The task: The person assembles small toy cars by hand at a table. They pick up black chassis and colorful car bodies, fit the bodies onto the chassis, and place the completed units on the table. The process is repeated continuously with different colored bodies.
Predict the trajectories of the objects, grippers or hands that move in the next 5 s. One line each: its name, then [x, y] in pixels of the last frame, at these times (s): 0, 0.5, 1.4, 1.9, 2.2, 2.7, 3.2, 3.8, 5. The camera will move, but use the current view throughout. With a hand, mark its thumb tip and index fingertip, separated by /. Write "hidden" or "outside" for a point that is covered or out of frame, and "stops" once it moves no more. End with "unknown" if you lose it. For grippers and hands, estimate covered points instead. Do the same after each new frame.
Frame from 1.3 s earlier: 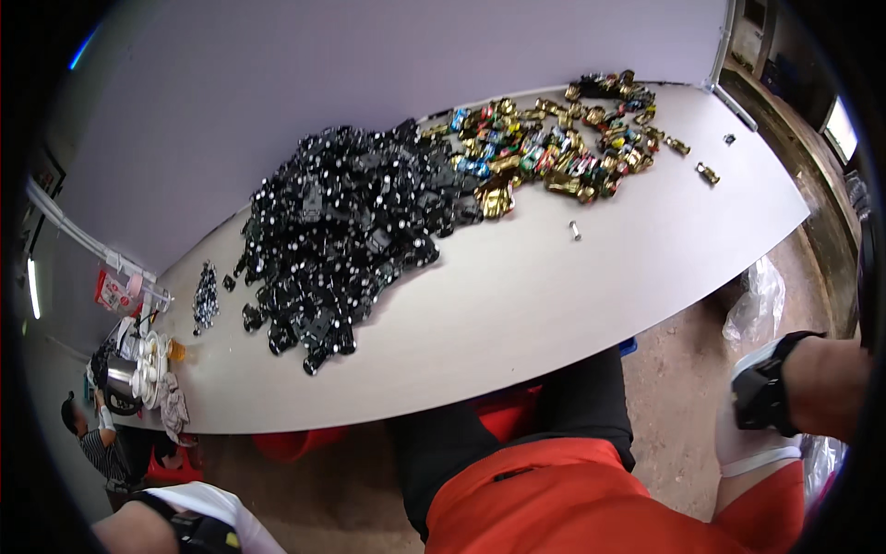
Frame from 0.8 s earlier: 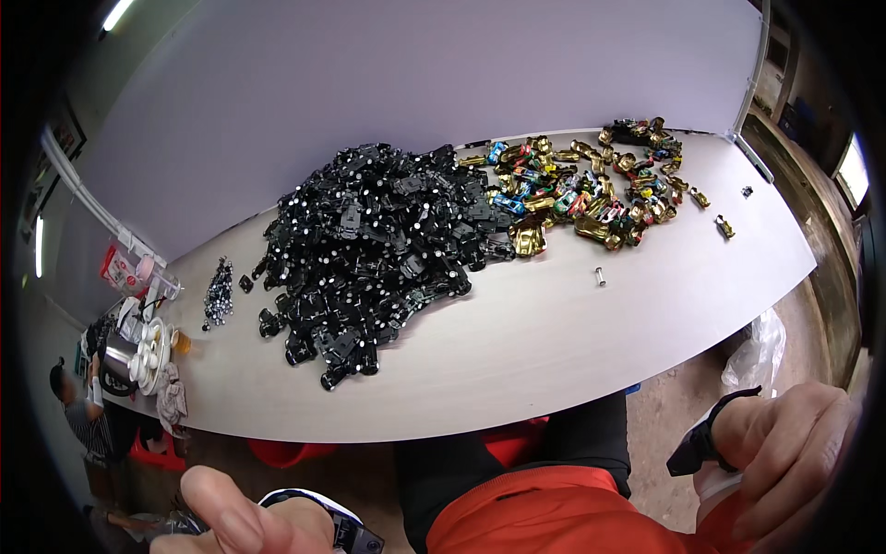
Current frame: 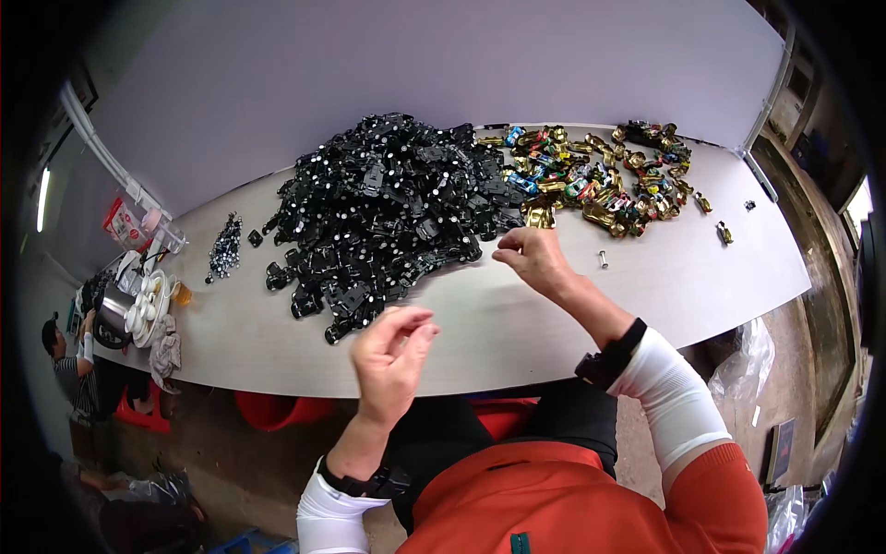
black toy car chassis: hidden [495, 254] [502, 279] [495, 313] [495, 322] [492, 323] [491, 321] [491, 318] [500, 323]
red and white toy car body: hidden hidden hidden hidden [555, 225] [548, 277] [555, 313] [542, 310] [506, 320]
left hand: [424, 330]/[426, 317] [465, 282]/[468, 276] [497, 285]/[500, 272] [486, 307]/[493, 297] [488, 317]/[494, 304] [484, 317]/[492, 304] [483, 318]/[491, 301] [483, 319]/[491, 298] [500, 332]/[499, 306]
right hand: [499, 250]/[505, 245] [497, 248]/[496, 259] [518, 294]/[517, 288] [549, 234]/[559, 245] [561, 228]/[567, 237] [566, 281]/[564, 264] [584, 313]/[558, 299] [543, 326]/[551, 310] [508, 340]/[512, 310]

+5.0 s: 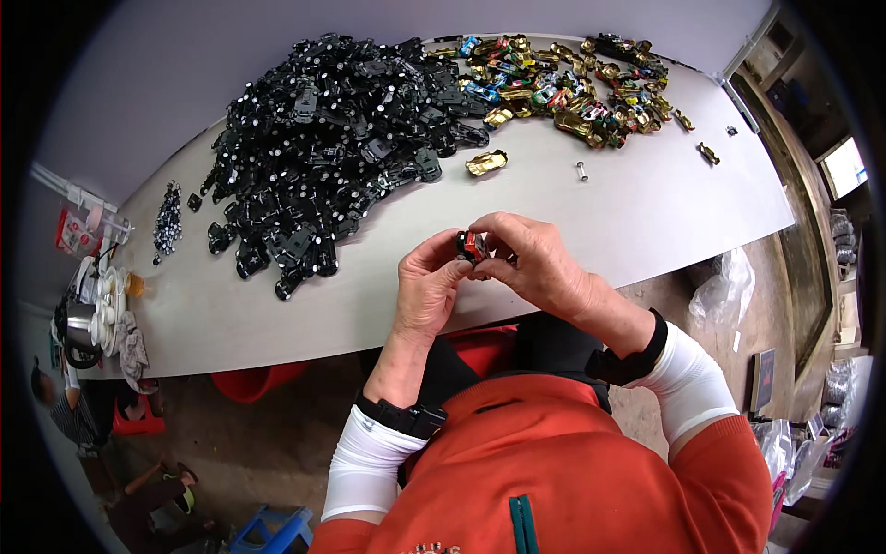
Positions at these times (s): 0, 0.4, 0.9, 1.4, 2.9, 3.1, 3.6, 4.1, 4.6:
black toy car chassis: [468, 249] [480, 257] [479, 264] [447, 241] [464, 240] [469, 251] [476, 265] [466, 257] [486, 232]
red and white toy car body: [475, 245] [484, 255] [479, 256] [453, 239] [468, 241] [474, 247] [481, 262] [469, 258] [487, 235]
left hand: [469, 259]/[464, 229] [481, 266]/[480, 236] [479, 250]/[476, 230] [437, 235]/[439, 227] [466, 225]/[463, 213] [474, 251]/[480, 239] [478, 270]/[486, 257] [472, 262]/[474, 254] [466, 230]/[466, 229]
right hand: [480, 268]/[481, 233] [489, 279]/[491, 255] [483, 260]/[491, 234] [503, 241]/[493, 249] [497, 260]/[492, 264] [515, 249]/[506, 254] [505, 266]/[497, 268] [493, 255]/[483, 257] [499, 237]/[489, 209]

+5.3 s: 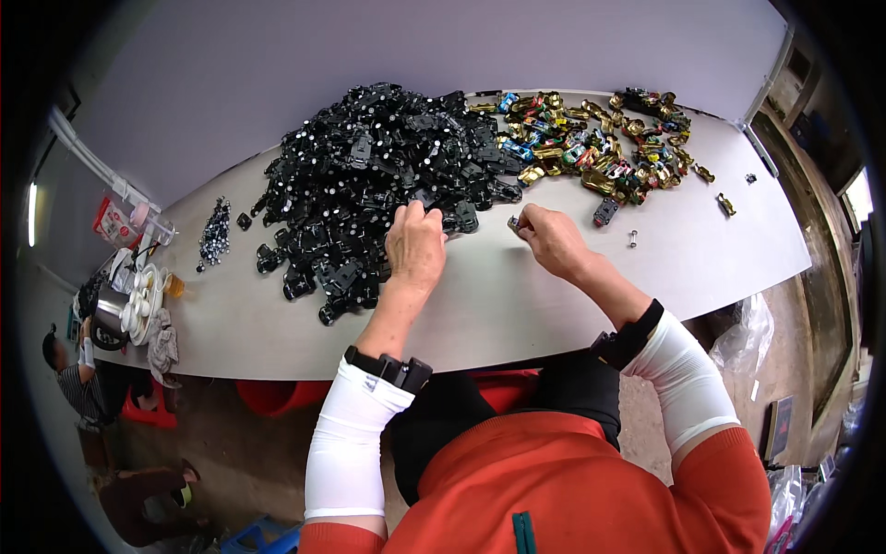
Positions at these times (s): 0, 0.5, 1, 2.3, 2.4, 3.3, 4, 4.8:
gold patterned toy car body: [516, 224] [551, 289] [551, 289] [518, 289] [516, 289] [495, 304] [500, 298] [494, 296]
black toy car chassis: [419, 205] [476, 251] [473, 269] [475, 293] [475, 294] [489, 304] stops
left hand: [439, 235]/[435, 222] [474, 261]/[471, 238] [475, 277]/[469, 254] [468, 299]/[473, 273] [469, 299]/[473, 272] [490, 317]/[493, 291] [493, 317]/[495, 281] [477, 288]/[476, 280]
right hand: [525, 232]/[526, 231] [516, 245]/[517, 241] [523, 254]/[521, 252] [518, 294]/[520, 283] [516, 295]/[518, 284] [499, 321]/[504, 299] [508, 317]/[504, 287] [498, 310]/[500, 294]

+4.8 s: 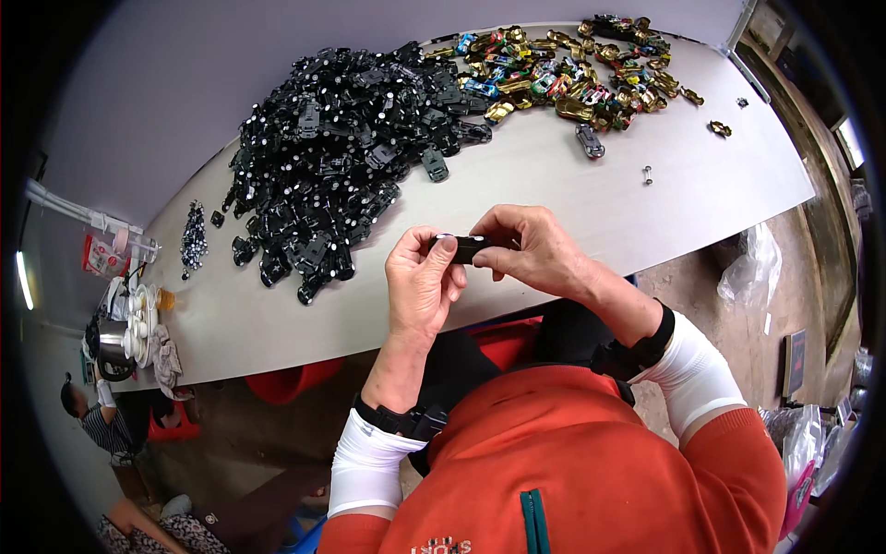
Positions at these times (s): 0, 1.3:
gold patterned toy car body: [468, 245] [444, 247]
black toy car chassis: [465, 249] [442, 250]

